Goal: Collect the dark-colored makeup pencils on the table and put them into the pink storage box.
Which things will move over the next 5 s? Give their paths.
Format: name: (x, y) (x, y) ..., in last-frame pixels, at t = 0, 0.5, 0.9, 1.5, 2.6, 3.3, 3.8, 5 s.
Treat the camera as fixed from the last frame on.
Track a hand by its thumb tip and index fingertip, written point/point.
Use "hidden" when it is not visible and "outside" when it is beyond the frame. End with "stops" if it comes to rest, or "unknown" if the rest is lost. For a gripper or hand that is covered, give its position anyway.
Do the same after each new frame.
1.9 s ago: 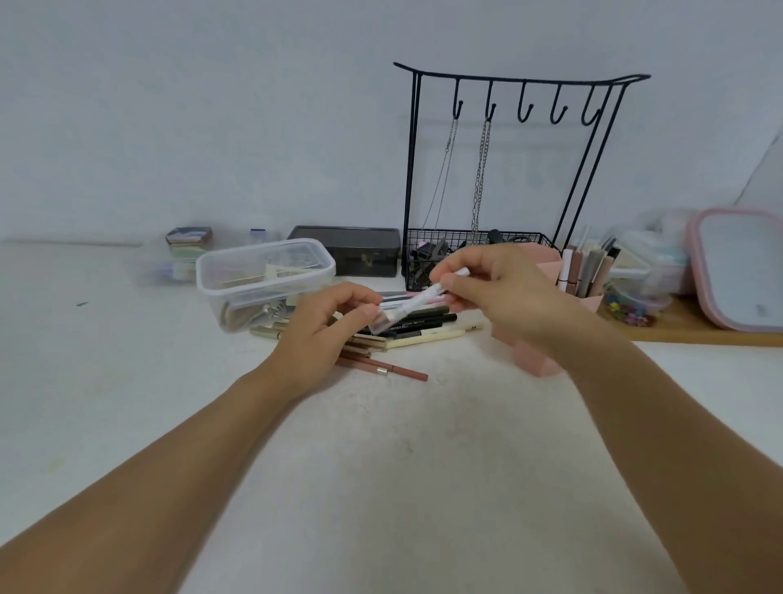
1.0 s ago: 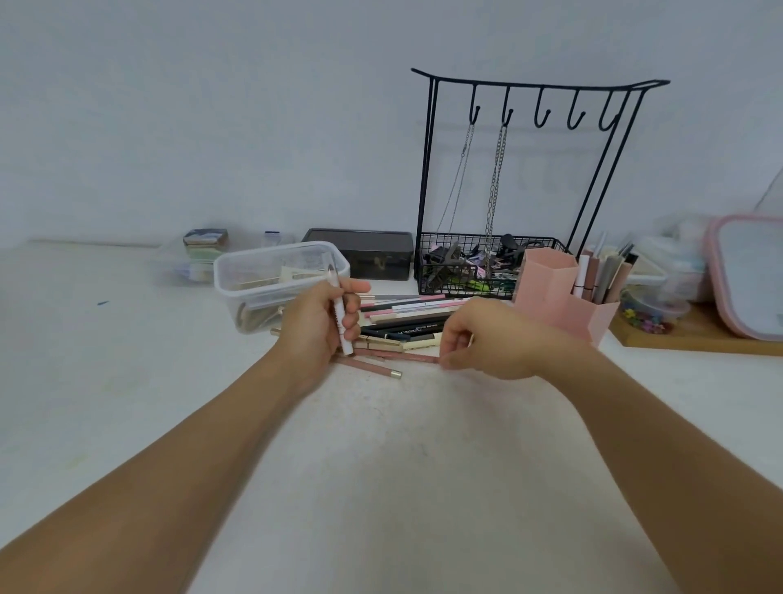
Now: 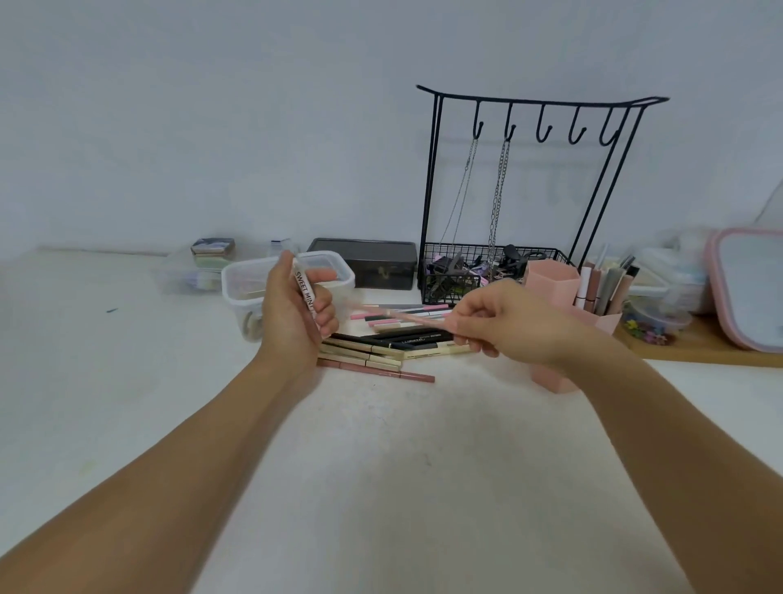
bunch of black, white and beige makeup pencils: (305, 291) (367, 314) (352, 296) (353, 308) (349, 303) (370, 301) (343, 287) (317, 286)
rose-brown makeup pencil with silver end: (414, 318) (369, 298) (364, 278) (367, 294) (344, 281) hidden hidden hidden
cream makeup pencil: (438, 350) (436, 352) (435, 354) (443, 328) (359, 305) (378, 291) hidden hidden
white makeup pencil with gray cap: hidden hidden hidden (451, 349) (462, 366) (408, 302) (345, 280) (319, 279)
left hand: (296, 255)/(332, 279) (380, 287)/(387, 319) (367, 290)/(376, 304) (357, 306)/(371, 327) (364, 283)/(365, 309) (424, 325)/(395, 330) (382, 287)/(364, 312) (362, 276)/(344, 305)
right hand: (446, 323)/(456, 342) (400, 342)/(399, 352) (444, 353)/(442, 347) (469, 339)/(471, 340) (467, 365)/(458, 345) (410, 317)/(408, 311) (403, 318)/(395, 322) (401, 311)/(389, 321)

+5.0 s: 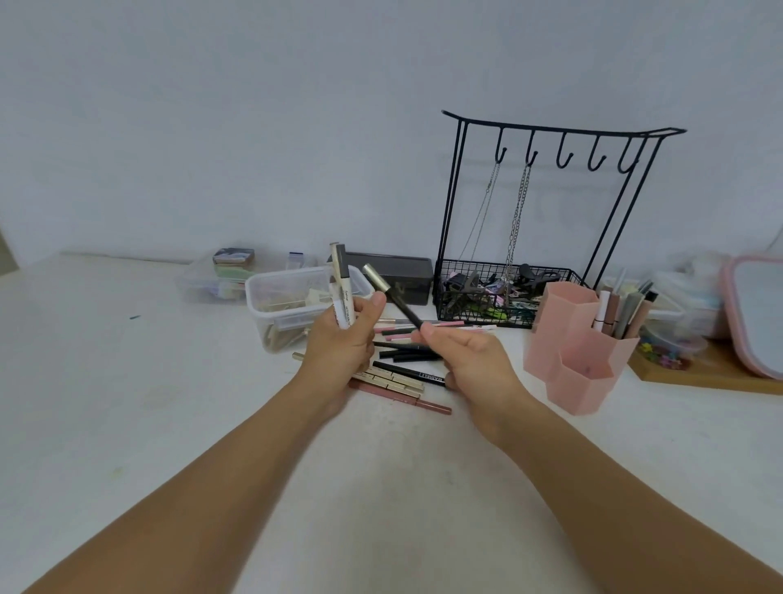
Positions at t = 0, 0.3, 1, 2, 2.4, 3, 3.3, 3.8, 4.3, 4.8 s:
bunch of black, white and beige makeup pencils: (343, 301) (362, 314) (355, 309) (375, 309) (350, 299) (332, 299) (350, 300) (399, 321) (342, 298) (350, 299)
white makeup pencil with gray cap: (345, 294) (360, 305) (347, 299) (367, 306) (343, 298) (329, 294) hidden hidden hidden hidden
black makeup pencil with gold cap: (396, 300) (381, 317) (367, 325) (379, 306) hidden hidden hidden hidden hidden hidden
black makeup pencil with white lettering: (414, 374) (422, 375) (439, 378) (390, 305) (358, 295) (341, 292) (358, 290) hidden hidden hidden
dark navy makeup pencil: hidden hidden hidden hidden (437, 346) (418, 334) (434, 299) (418, 307) (345, 283) (354, 285)
black makeup pencil: hidden hidden hidden hidden (446, 360) (446, 360) (446, 360) (446, 360) (437, 362) (442, 316)
left hand: (387, 293)/(368, 320) (418, 327)/(404, 332) (389, 296)/(383, 336) (421, 327)/(415, 335) (387, 296)/(383, 321) (371, 297)/(358, 328) (395, 297)/(393, 322) (439, 343)/(416, 366) (384, 292)/(361, 326) (392, 296)/(385, 329)
right hand: (423, 328)/(411, 337) (395, 361)/(390, 365) (462, 387)/(462, 381) (395, 370)/(391, 357) (456, 349)/(453, 332) (449, 336)/(446, 338) (481, 270)/(477, 273) (443, 278)/(434, 273) (457, 360)/(452, 357) (452, 323)/(447, 330)

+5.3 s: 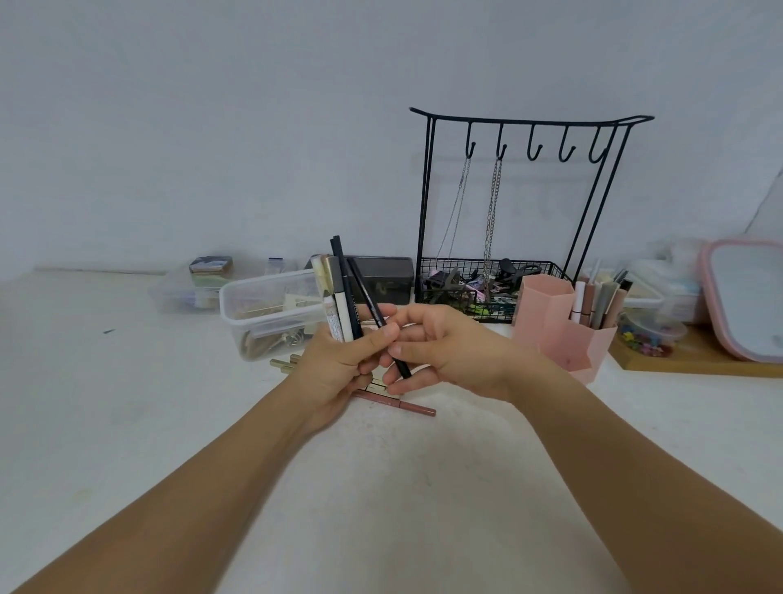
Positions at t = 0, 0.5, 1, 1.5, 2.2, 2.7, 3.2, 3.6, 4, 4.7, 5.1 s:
bunch of black, white and beige makeup pencils: (344, 311) (324, 303) (319, 302) (330, 302) (352, 311) (363, 308) (411, 310) (411, 308) (349, 303) (331, 308) (342, 307)
black makeup pencil: (379, 318) (344, 313) (337, 308) hidden hidden hidden hidden hidden hidden hidden hidden
black makeup pencil: (408, 354) (408, 354) (409, 355) (425, 305) (367, 320) (379, 307) hidden hidden hidden hidden hidden
white makeup pencil with beige cap: hidden hidden hidden hidden hidden hidden hidden hidden hidden (422, 349) (425, 301)
left hand: (400, 333)/(399, 321) (357, 290)/(367, 327) (353, 292)/(359, 330) (373, 302)/(359, 328) (405, 331)/(390, 341) (384, 343)/(396, 352) (417, 354)/(422, 339) (418, 355)/(417, 358) (396, 329)/(374, 338) (374, 319)/(361, 335) (382, 315)/(373, 342)
right hand: (388, 350)/(377, 338) (427, 328)/(420, 321) (430, 359)/(427, 352) (421, 325)/(429, 332) (377, 356)/(386, 342) (359, 336)/(384, 277) (387, 283)/(389, 292) (390, 279)/(396, 291) (413, 313)/(414, 313) (444, 354)/(443, 347) (437, 322)/(435, 319)

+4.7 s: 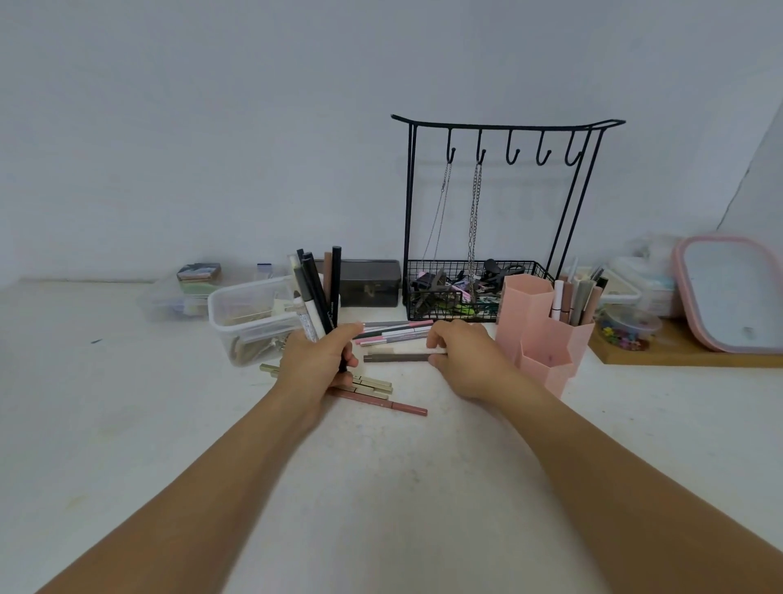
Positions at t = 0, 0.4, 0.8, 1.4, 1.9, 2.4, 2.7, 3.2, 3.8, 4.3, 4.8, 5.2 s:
bunch of black, white and beige makeup pencils: (319, 312) (329, 311) (361, 317) (351, 314) (349, 315) (405, 332) (462, 317) (504, 345) (572, 355) (567, 366) (588, 356) (524, 249)
pink hexagonal storage box: (542, 336) (542, 336) (542, 336) (542, 336) (542, 336) (542, 336) (542, 336) (542, 336) (542, 336) (542, 336) (512, 372) (514, 375)
white makeup pencil with beige cap: (410, 350) (411, 303) (381, 302) (369, 310) (365, 307) (428, 311) hidden hidden hidden hidden hidden hidden
gray-brown makeup pencil: (407, 358) (407, 358) (407, 358) (407, 358) (410, 317) (469, 342) (534, 313) hidden hidden hidden hidden hidden
left hand: (362, 321)/(350, 337) (369, 317)/(361, 345) (399, 332)/(385, 357) (395, 331)/(387, 349) (391, 329)/(395, 343) (450, 360)/(451, 367) (509, 349)/(499, 349) (493, 395)/(484, 399) (507, 410)/(505, 358) (464, 353)/(460, 338) (501, 365)/(486, 316) (494, 360)/(484, 319)
right hand: (431, 354)/(431, 348) (423, 323)/(421, 321) (378, 314)/(377, 315) (406, 331)/(408, 331) (423, 338)/(417, 347) (450, 378)/(446, 373) (505, 343)/(500, 339) (476, 362)/(468, 334) (537, 348)/(538, 339) (537, 358)/(545, 362) (538, 353)/(540, 354) (491, 234)/(499, 232)

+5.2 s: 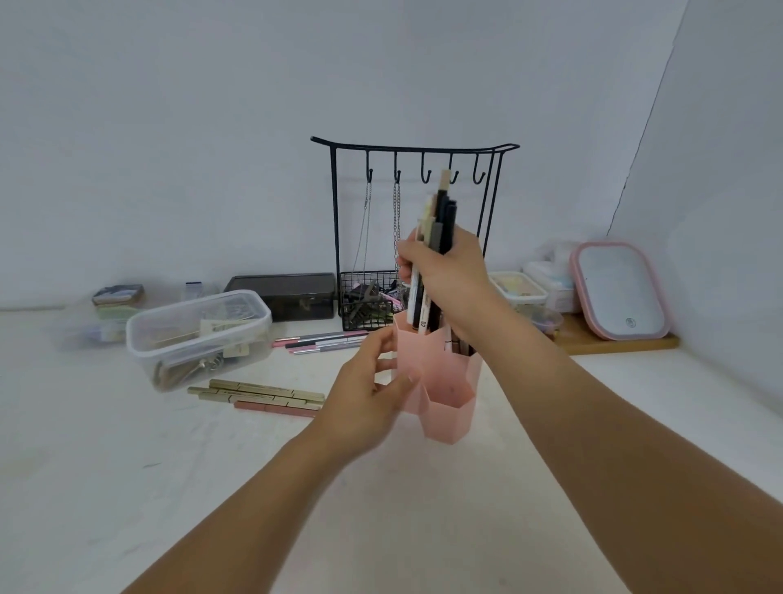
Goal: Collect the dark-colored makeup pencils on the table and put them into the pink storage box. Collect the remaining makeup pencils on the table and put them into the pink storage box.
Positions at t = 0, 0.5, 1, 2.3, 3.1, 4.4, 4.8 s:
bunch of black, white and beige makeup pencils: (432, 262) (411, 288) (416, 317) (425, 298) stops
pink hexagonal storage box: (437, 376) (435, 379) (436, 379) (446, 354) (448, 337) stops
bunch of slim pink and silver makeup pencils: hidden hidden hidden hidden hidden (333, 350) (289, 310)
left hand: (414, 364)/(405, 327) (414, 367)/(404, 329) (413, 368)/(407, 334) (389, 363)/(386, 339) (304, 343)/(307, 343) (304, 355)/(304, 343) (310, 311)/(327, 323)
right hand: (402, 250)/(409, 248) (382, 280)/(411, 296) (397, 307)/(399, 308) (416, 335)/(414, 307) (341, 350)/(345, 325) (362, 353)/(370, 365) (331, 342)/(328, 346)

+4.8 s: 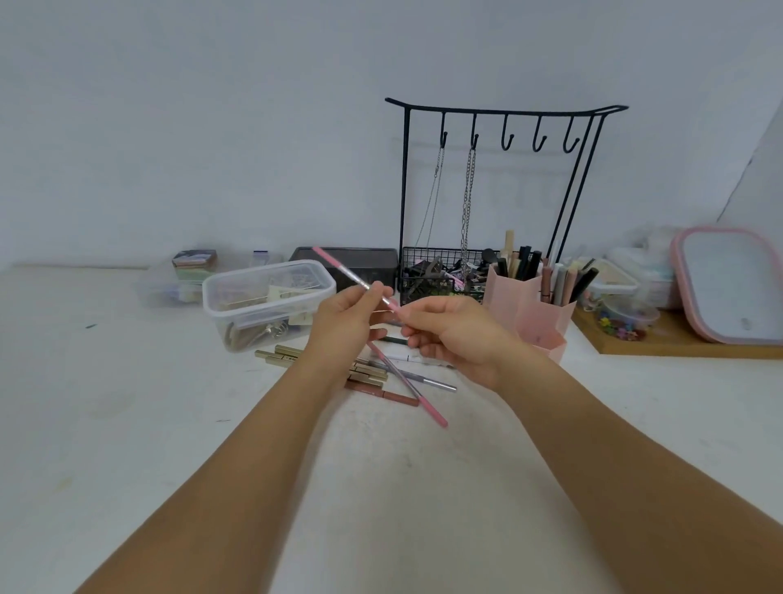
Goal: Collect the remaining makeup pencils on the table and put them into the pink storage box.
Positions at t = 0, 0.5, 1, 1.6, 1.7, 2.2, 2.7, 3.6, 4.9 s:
bunch of slim pink and silver makeup pencils: (357, 280) (335, 282) (335, 283) (388, 297) (395, 297) (331, 278) (333, 283) (345, 279) (359, 283)
silver makeup pencil with pink ends: (407, 385) (407, 385) (407, 373) (409, 293) (403, 294) (334, 275) (337, 281) hidden hidden
silver makeup pencil with pale pink ends: hidden (405, 317) (405, 317) (405, 317) (405, 317) (405, 317) (420, 330) (349, 279) (366, 282)
slim dark green makeup pencil: (401, 342) (401, 342) (401, 342) (401, 342) (401, 342) (401, 342) (401, 342) (401, 342) (381, 281)
left hand: (378, 283)/(394, 296) (346, 285)/(357, 306) (351, 296)/(353, 312) (400, 303)/(423, 317) (402, 303)/(425, 318) (348, 286)/(348, 305) (352, 296)/(353, 310) (364, 289)/(380, 296) (409, 286)/(404, 296)
right hand: (399, 317)/(394, 320) (408, 385)/(433, 383) (413, 386)/(428, 388) (405, 313)/(407, 320) (404, 317)/(404, 325) (413, 334)/(421, 338) (452, 346)/(442, 339) (404, 325)/(411, 327) (389, 321)/(376, 306)

